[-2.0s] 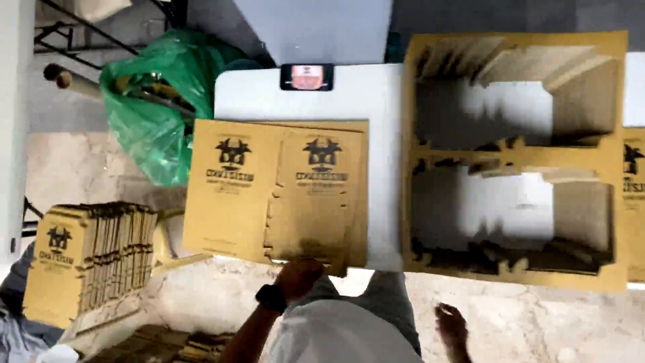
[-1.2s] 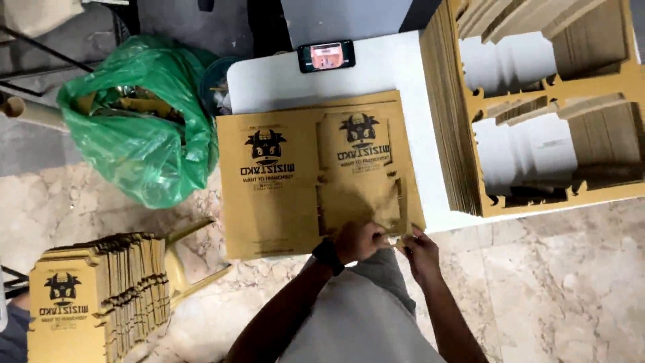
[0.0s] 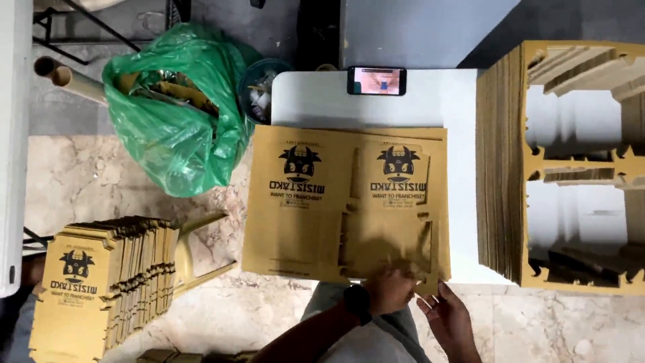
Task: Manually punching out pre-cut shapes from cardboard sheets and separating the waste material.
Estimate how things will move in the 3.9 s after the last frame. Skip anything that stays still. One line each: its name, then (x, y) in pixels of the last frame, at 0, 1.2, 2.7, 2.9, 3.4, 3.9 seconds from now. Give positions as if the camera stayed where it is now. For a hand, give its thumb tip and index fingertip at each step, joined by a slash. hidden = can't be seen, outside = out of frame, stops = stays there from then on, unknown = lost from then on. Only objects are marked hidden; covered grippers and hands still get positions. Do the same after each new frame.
left hand: (411, 293)/(407, 291) (377, 260)/(354, 269) (279, 271)/(278, 276) (267, 268)/(265, 276) (262, 276)/(261, 281) (298, 274)/(300, 278)
right hand: (440, 285)/(433, 277) (434, 274)/(422, 281) (413, 304)/(418, 275) (420, 295)/(424, 272) (389, 286)/(390, 254) (306, 278)/(278, 234)

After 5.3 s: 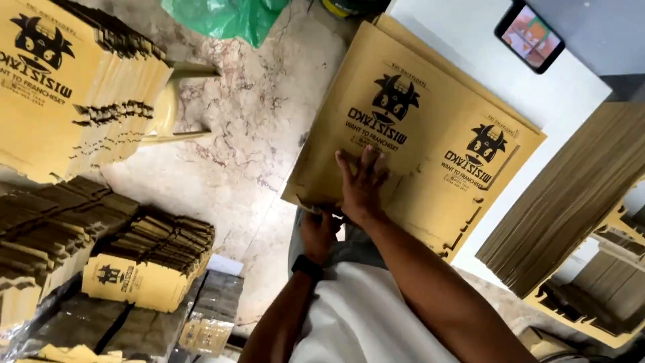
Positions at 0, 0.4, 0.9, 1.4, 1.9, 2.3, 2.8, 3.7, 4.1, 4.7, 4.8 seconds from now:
printed die-cut cardboard sheets: (413, 146) (416, 140) (414, 149) (419, 153) (424, 150) (420, 160) (409, 160) (431, 155) stops
left hand: (328, 211)/(328, 215) (349, 214)/(344, 220) (358, 214)/(350, 214) (363, 216)/(353, 216) (351, 218)/(348, 223) (340, 222)/(334, 228) (353, 102)/(322, 84) (405, 111)/(408, 57) (408, 143)/(433, 85) (404, 171)/(423, 112) (404, 171)/(419, 115)
right hand: (343, 205)/(340, 153) (350, 206)/(343, 153) (355, 205)/(343, 162) (350, 182)/(341, 164) (356, 175)/(345, 164) (421, 155)/(435, 141) (411, 123)/(421, 127) (420, 136)/(425, 147) (442, 122)/(440, 113) (447, 121)/(422, 141) (441, 126)/(422, 146)

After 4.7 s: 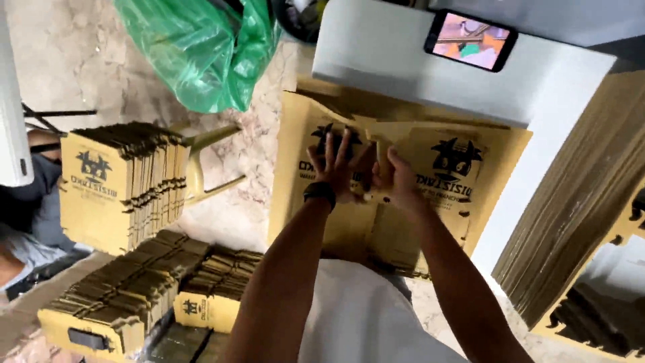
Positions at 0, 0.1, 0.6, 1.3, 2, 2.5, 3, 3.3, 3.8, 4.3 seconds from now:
printed die-cut cardboard sheets: (385, 187) (385, 188) (388, 184) (382, 185) (374, 188) (367, 185) (372, 176) (372, 175) (374, 179) (372, 186)
left hand: (363, 205)/(368, 145) (363, 205)/(366, 148) (365, 206)/(362, 154) (281, 153)/(269, 132) (295, 134)/(287, 129) (289, 142)/(278, 143) (303, 118)/(292, 112) (302, 128)/(301, 113) (300, 131)/(291, 115) (298, 152)/(300, 148)
right hand: (392, 149)/(372, 174) (389, 154)/(373, 179) (388, 165)/(380, 197) (388, 151)/(402, 150) (305, 150)/(309, 163) (290, 148)/(297, 166) (294, 136)/(303, 148) (292, 140)/(309, 150) (300, 139)/(310, 149) (299, 158)/(307, 179)

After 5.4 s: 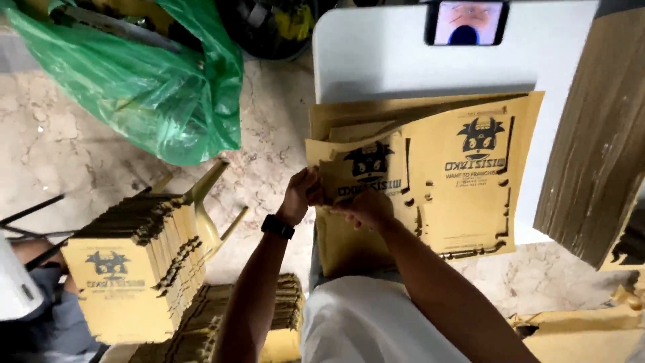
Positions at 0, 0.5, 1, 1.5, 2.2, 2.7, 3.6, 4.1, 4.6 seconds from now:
printed die-cut cardboard sheets: (421, 182) (422, 184) (431, 188) (425, 188) (418, 193) (419, 195) (420, 189) (407, 190) (413, 189)
left hand: (318, 169)/(322, 182) (333, 203)/(335, 211) (315, 191)/(286, 179) (325, 235)/(314, 228) (326, 236)/(311, 234) (332, 244)/(316, 238) (342, 267)/(328, 262) (336, 267)/(326, 263) (336, 246)/(329, 242)
right hand: (330, 207)/(348, 218) (335, 210)/(348, 219) (334, 209)/(351, 220) (350, 222)/(360, 234) (337, 260)/(357, 263) (333, 257)/(355, 264) (340, 258)/(359, 259) (333, 263)/(358, 263) (333, 266)/(357, 267)

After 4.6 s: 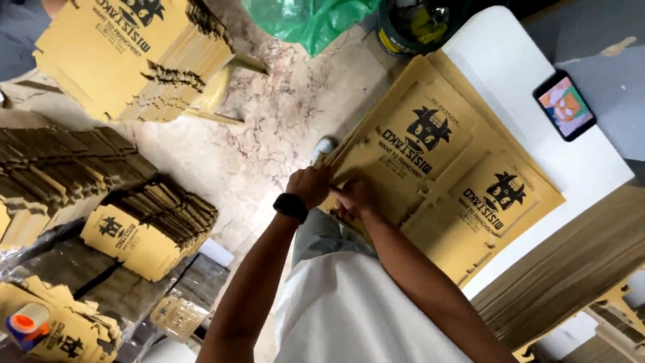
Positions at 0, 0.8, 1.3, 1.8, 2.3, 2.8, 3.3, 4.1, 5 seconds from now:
printed die-cut cardboard sheets: (438, 182) (437, 185) (436, 175) (438, 178) (437, 183) (434, 187) (431, 188) (433, 191) (432, 195)
left hand: (330, 181)/(325, 176) (321, 187)/(296, 178) (330, 200)/(319, 206) (332, 207)/(317, 207) (323, 196)/(313, 205) (317, 196)/(309, 205) (335, 207)/(321, 212) (329, 200)/(318, 186) (390, 263)/(422, 210)
right hand: (322, 186)/(336, 207) (322, 186)/(332, 207) (319, 197)/(339, 210) (322, 193)/(338, 209) (323, 207)/(338, 215) (336, 183)/(335, 200) (338, 203)/(340, 206) (379, 261)/(370, 271) (381, 249)/(355, 243)

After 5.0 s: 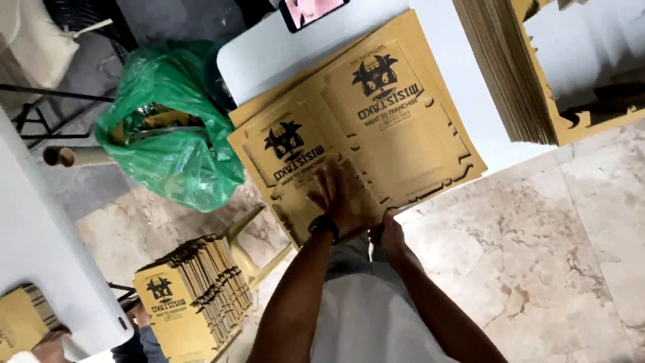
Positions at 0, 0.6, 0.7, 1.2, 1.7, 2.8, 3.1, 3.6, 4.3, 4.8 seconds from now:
printed die-cut cardboard sheets: (357, 139) (360, 138) (355, 139) (357, 142) (360, 142) (352, 145) (352, 146) stops
left hand: (375, 223)/(342, 169) (367, 220)/(343, 167) (367, 220)/(343, 168) (364, 221)/(340, 171) (356, 222)/(344, 169) (286, 204)/(277, 182) (287, 206)/(276, 171) (279, 202)/(273, 177) (282, 201)/(279, 190) (284, 199)/(280, 191)
right hand: (388, 210)/(372, 230) (393, 211)/(377, 225) (391, 211)/(375, 226) (388, 205)/(380, 215) (377, 212)/(379, 219) (375, 205)/(379, 217) stops

